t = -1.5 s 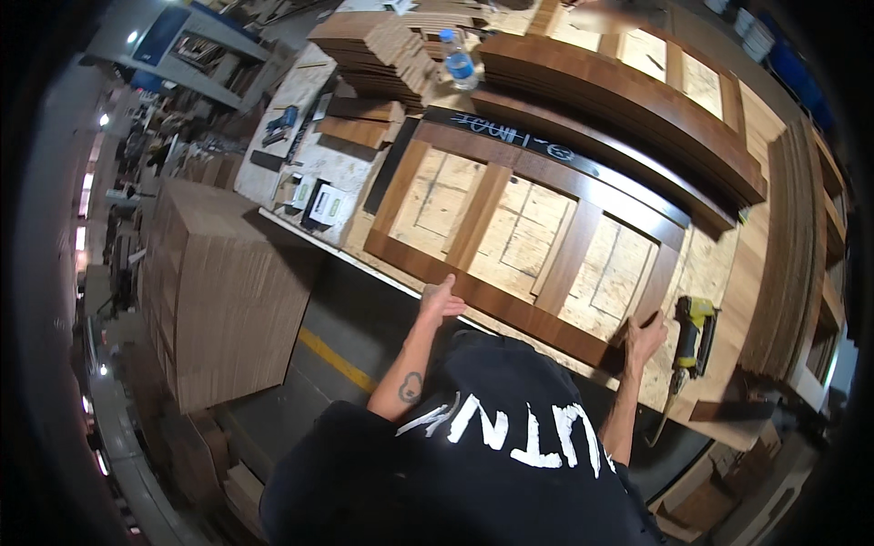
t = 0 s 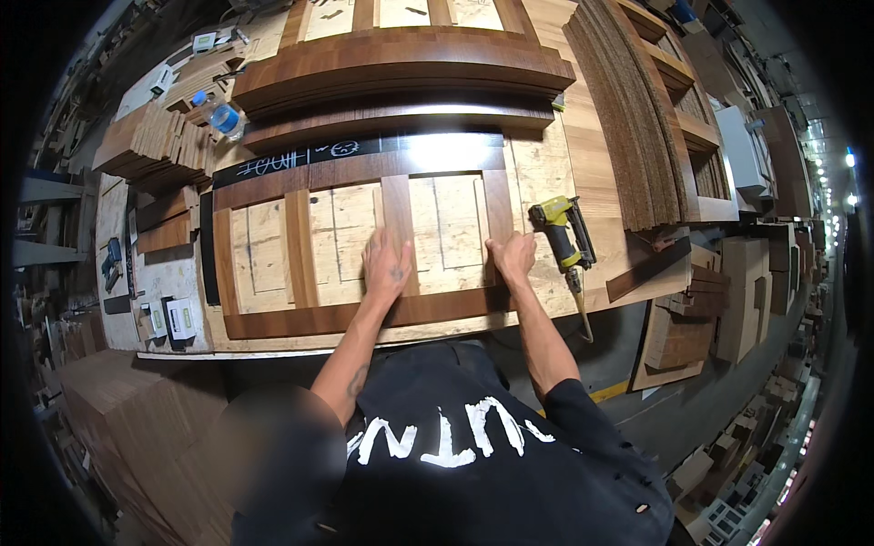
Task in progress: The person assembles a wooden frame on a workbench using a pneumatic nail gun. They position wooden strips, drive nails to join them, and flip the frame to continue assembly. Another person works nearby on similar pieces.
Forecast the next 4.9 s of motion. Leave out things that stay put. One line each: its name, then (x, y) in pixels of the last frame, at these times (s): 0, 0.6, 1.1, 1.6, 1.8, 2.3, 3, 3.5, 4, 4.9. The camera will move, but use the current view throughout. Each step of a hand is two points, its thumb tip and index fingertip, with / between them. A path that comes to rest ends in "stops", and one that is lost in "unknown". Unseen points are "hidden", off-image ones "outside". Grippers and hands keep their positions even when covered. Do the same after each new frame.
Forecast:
yellow pneumatic nail gun: (561, 229) (555, 231) (553, 182) (537, 183) (537, 183) (539, 182) (525, 180) (521, 180) (525, 171) (521, 172)
left hand: (408, 244)/(387, 228) (392, 165)/(360, 153) (398, 166)/(365, 156) stops
right hand: (491, 243)/(513, 241) (546, 246)/(563, 217) (544, 181)/(546, 188) (535, 196)/(534, 187) (535, 196)/(536, 188) (537, 195)/(538, 187) (525, 191)/(527, 184) (523, 191)/(524, 182) (521, 182)/(525, 180) (522, 183)/(526, 182)

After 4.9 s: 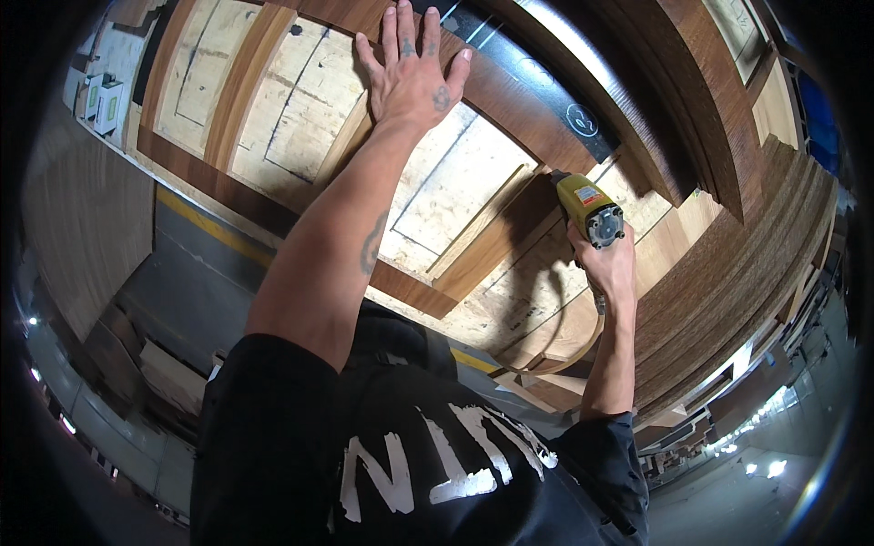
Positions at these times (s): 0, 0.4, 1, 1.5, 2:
yellow pneumatic nail gun: (587, 207) (581, 207) (468, 340) (461, 329) (462, 327)
right hand: (574, 228)/(580, 226) (571, 230)/(575, 220) (454, 353)/(467, 342) (456, 343)/(466, 328) (452, 342)/(466, 329)

